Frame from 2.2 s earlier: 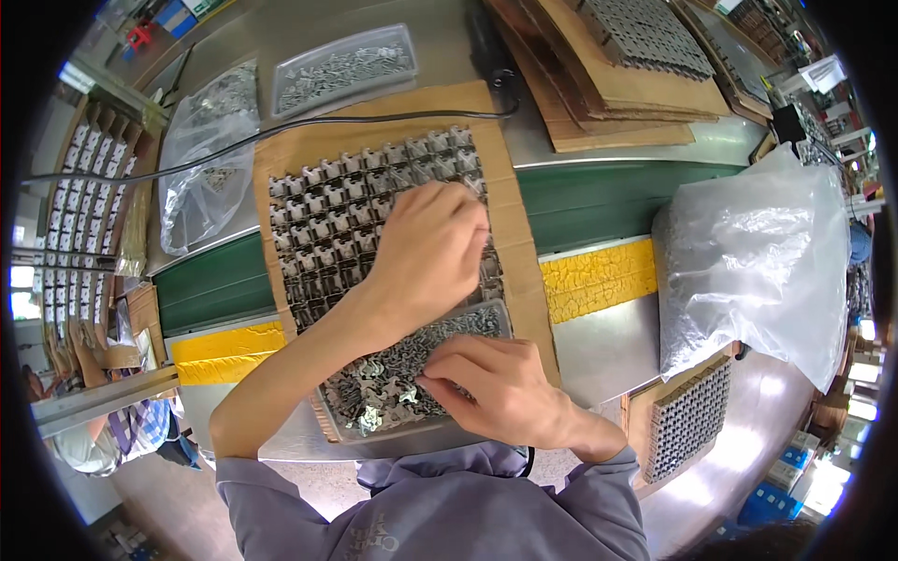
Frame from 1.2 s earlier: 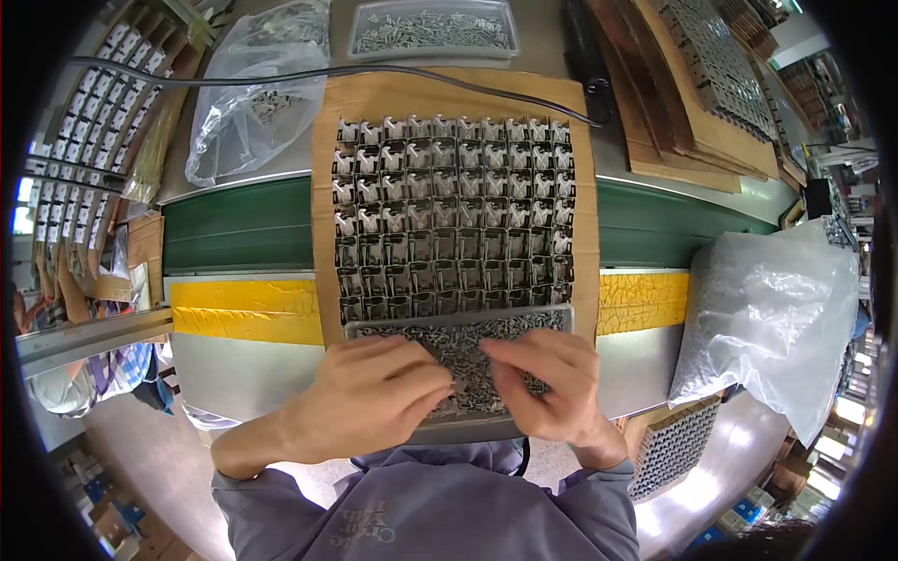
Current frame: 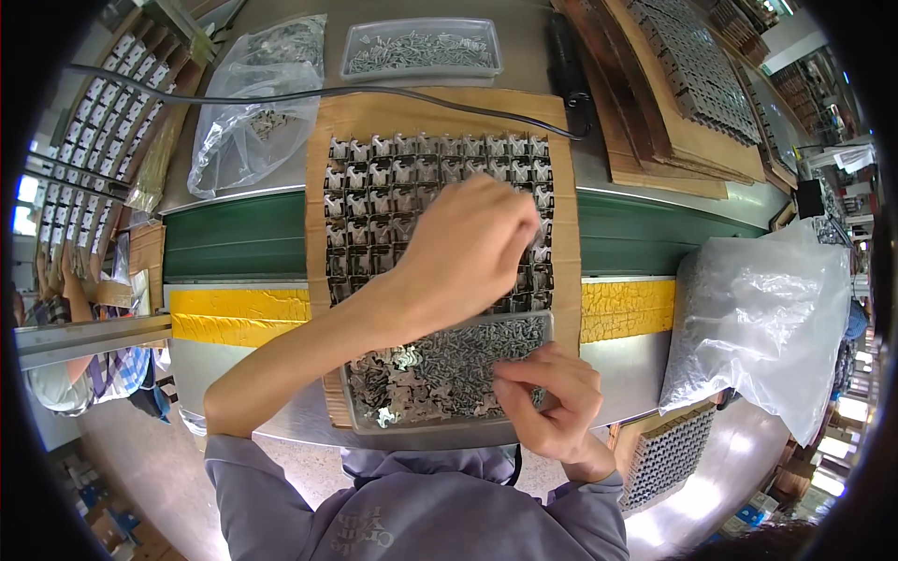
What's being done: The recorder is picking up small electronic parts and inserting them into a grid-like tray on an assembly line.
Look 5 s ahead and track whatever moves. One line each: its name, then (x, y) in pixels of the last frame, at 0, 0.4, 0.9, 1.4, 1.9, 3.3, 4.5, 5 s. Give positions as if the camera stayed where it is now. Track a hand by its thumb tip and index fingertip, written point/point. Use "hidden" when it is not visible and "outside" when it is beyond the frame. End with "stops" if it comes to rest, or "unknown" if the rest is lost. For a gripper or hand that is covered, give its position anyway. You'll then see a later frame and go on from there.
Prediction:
small metal plate: (536, 238) (521, 250) (516, 253) (516, 253) (516, 253) hidden hidden hidden
small metal plate: hidden hidden hidden (432, 383) hidden (501, 247) (494, 255) (494, 255)
left hand: (518, 228)/(515, 228) (513, 245)/(511, 243) (425, 357)/(434, 347) (417, 393)/(420, 387) (428, 403)/(439, 399) (492, 248)/(488, 243) (399, 386)/(395, 371) (429, 403)/(421, 400)
right hand: (504, 380)/(500, 365) (499, 385)/(495, 374) (472, 367)/(461, 355) (464, 393)/(440, 368) (469, 389)/(447, 349) (474, 375)/(468, 367) (479, 371)/(463, 358) (461, 399)/(446, 378)

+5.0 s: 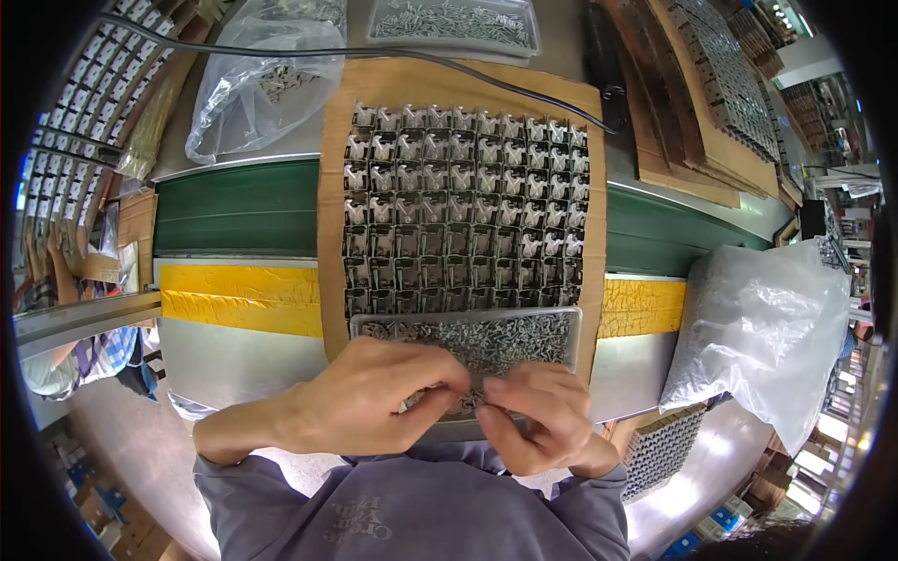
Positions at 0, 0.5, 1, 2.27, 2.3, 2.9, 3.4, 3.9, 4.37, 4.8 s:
small metal plate: (473, 394) (500, 309) (523, 219) (508, 245) (508, 245) (508, 245) hidden hidden hidden hidden
small metal plate: hidden hidden hidden hidden hidden (469, 391) (484, 404) (486, 237) stops
left hand: (453, 399)/(447, 396) (462, 405)/(472, 403) (495, 223)/(494, 218) (405, 384)/(413, 372) (409, 385)/(414, 374) (448, 393)/(449, 389) (467, 404)/(478, 402) (472, 233)/(474, 227) (473, 238)/(477, 229) (454, 372)/(458, 357)
right hand: (486, 395)/(480, 376) (492, 391)/(482, 356) (496, 371)/(496, 362) (506, 364)/(494, 346) (503, 365)/(491, 346) (488, 395)/(477, 372) (490, 402)/(488, 380) (493, 376)/(495, 365) (498, 373)/(498, 362) (516, 369)/(516, 359)

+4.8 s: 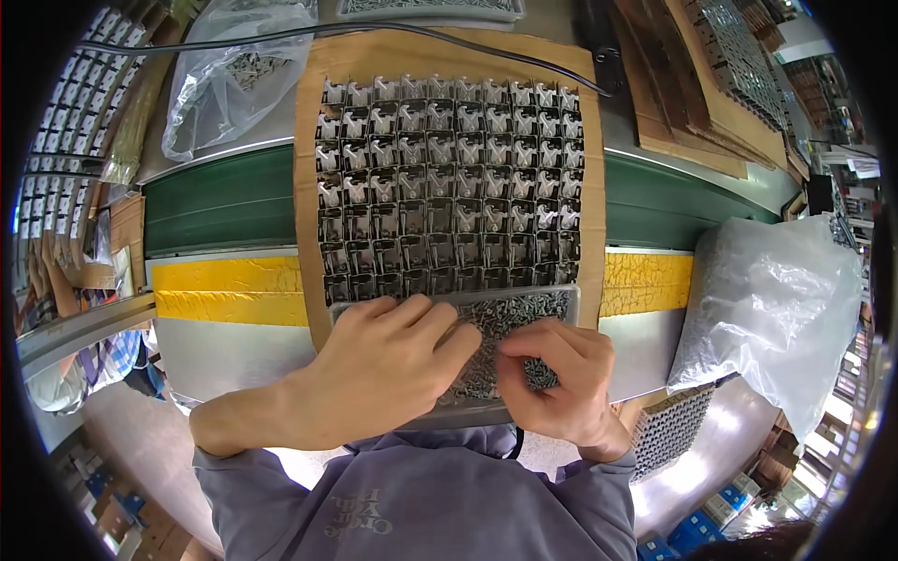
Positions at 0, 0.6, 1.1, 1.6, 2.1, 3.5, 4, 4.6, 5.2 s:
small metal plate: hidden (471, 370) (441, 213) (444, 216) (435, 217) (435, 217) hidden hidden hidden
small metal plate: hidden hidden hidden hidden hidden (461, 379) (410, 218) stops
left hand: (444, 359)/(447, 343) (456, 378)/(461, 362) (417, 202)/(421, 197) (425, 219)/(425, 217) (411, 340)/(419, 322) (435, 389)/(445, 392) (383, 203)/(387, 199) (401, 217)/(399, 210) (395, 338)/(414, 317)
right hand: (509, 353)/(508, 344) (489, 369)/(474, 347) (492, 352)/(495, 344) (502, 362)/(501, 359) (498, 356)/(489, 342) (473, 382)/(468, 354) (496, 351)/(495, 342) (489, 354)/(498, 352) (508, 360)/(493, 343)

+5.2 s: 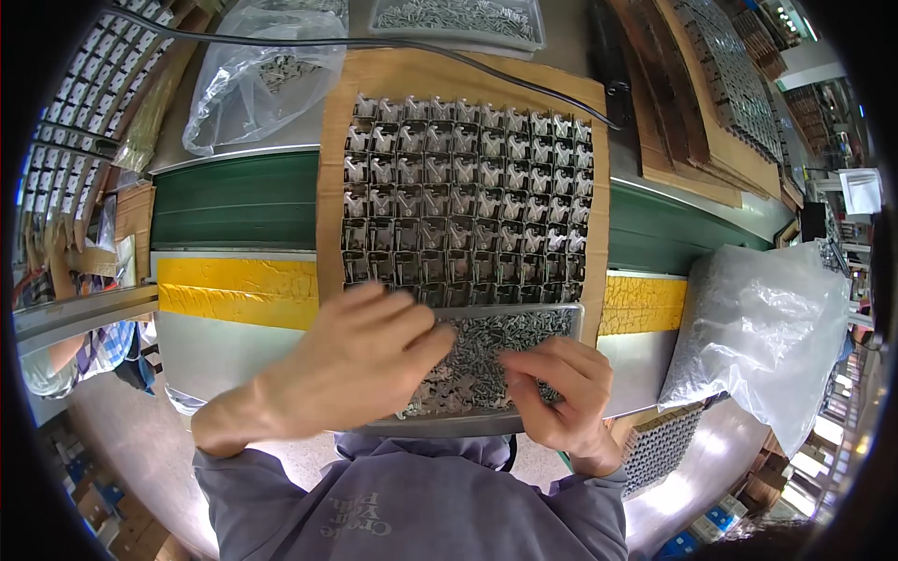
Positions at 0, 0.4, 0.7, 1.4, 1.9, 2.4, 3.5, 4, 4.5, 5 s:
small metal plate: hidden hidden hidden hidden (485, 394) (481, 381) (414, 237) (412, 235) (409, 236) hidden
left hand: (412, 345)/(432, 327) (413, 360)/(419, 355) (445, 377)/(448, 369) (463, 365)/(468, 355) (477, 401)/(465, 390) (457, 384)/(465, 386) (399, 236)/(403, 231) (401, 232)/(406, 223) (439, 346)/(440, 337) (474, 382)/(486, 369)
right hand: (517, 371)/(507, 354) (518, 368)/(509, 352) (506, 376)/(495, 351) (539, 375)/(545, 337) (508, 378)/(506, 348) (497, 389)/(485, 364) (510, 376)/(511, 364) (511, 369)/(515, 367) (517, 379)/(528, 381) (506, 382)/(498, 367)

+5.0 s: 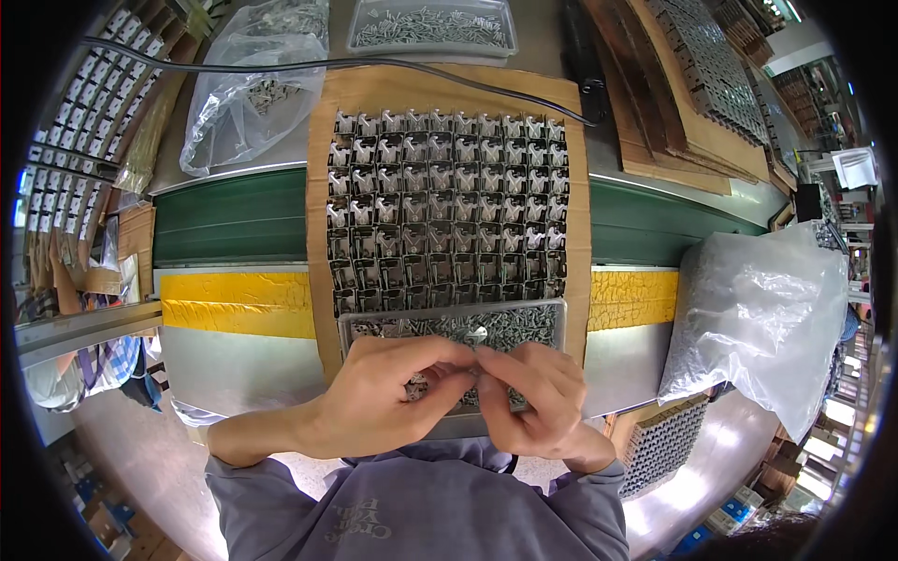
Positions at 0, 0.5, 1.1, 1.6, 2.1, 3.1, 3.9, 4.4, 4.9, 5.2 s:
small metal plate: (474, 369) (469, 366) (463, 373) (465, 375) (363, 243) (371, 238) hidden hidden hidden hidden
small metal plate: hidden hidden hidden hidden hidden hidden (498, 359) (491, 359) (392, 325) (344, 245)
left hand: (459, 381)/(469, 367) (454, 369)/(461, 352) (450, 385)/(453, 367) (448, 392)/(457, 376) (338, 250)/(347, 243) (359, 242)/(363, 232) (480, 369)/(494, 349) (480, 369)/(492, 351) (376, 306)/(381, 302) (331, 246)/(334, 239)
right hand: (491, 380)/(479, 364) (483, 367)/(468, 344) (471, 375)/(470, 363) (472, 377)/(476, 375) (509, 402)/(499, 363) (500, 367)/(492, 358) (515, 376)/(501, 357) (509, 369)/(498, 349) (466, 374)/(460, 364) (470, 380)/(462, 370)

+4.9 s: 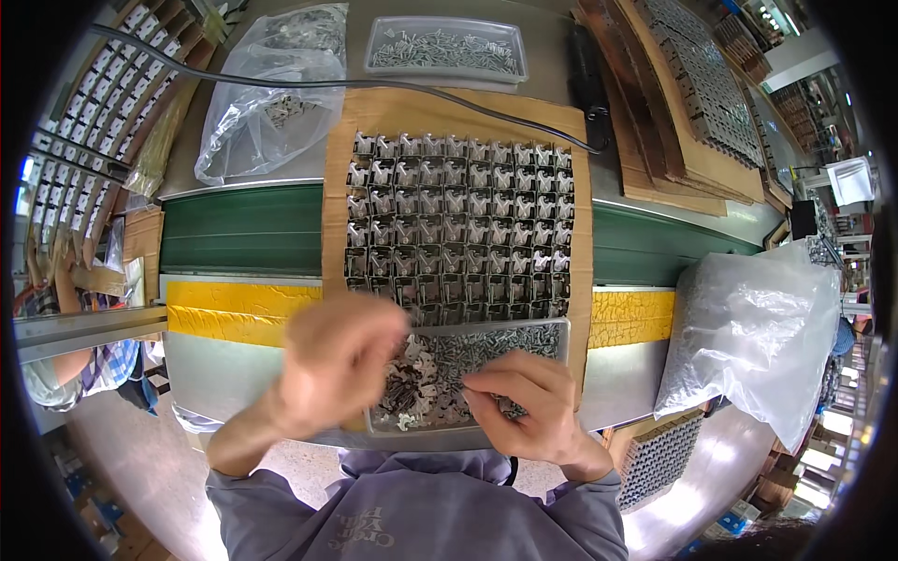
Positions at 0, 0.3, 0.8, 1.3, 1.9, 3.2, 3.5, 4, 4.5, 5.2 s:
small metal plate: (407, 341) (357, 263) (361, 263) hidden hidden hidden hidden hidden hidden hidden
small metal plate: hidden hidden hidden hidden (461, 390) (505, 399) (564, 258) (558, 286) (560, 285) (565, 290)
left hand: (391, 323)/(396, 319) (345, 263)/(348, 257) (350, 259)/(351, 253) (406, 359)/(403, 356) (444, 391)/(437, 389) (487, 402)/(493, 393) (540, 256)/(535, 263) (549, 281)/(547, 277) (550, 281)/(549, 278) (500, 322)/(512, 305)
right hand: (474, 388)/(470, 379) (478, 394)/(472, 384) (487, 412)/(474, 385) (476, 375)/(473, 363) (483, 381)/(481, 376) (507, 401)/(504, 386) (499, 396)/(500, 386) (496, 397)/(496, 386) (498, 396)/(496, 385) (484, 377)/(483, 369)

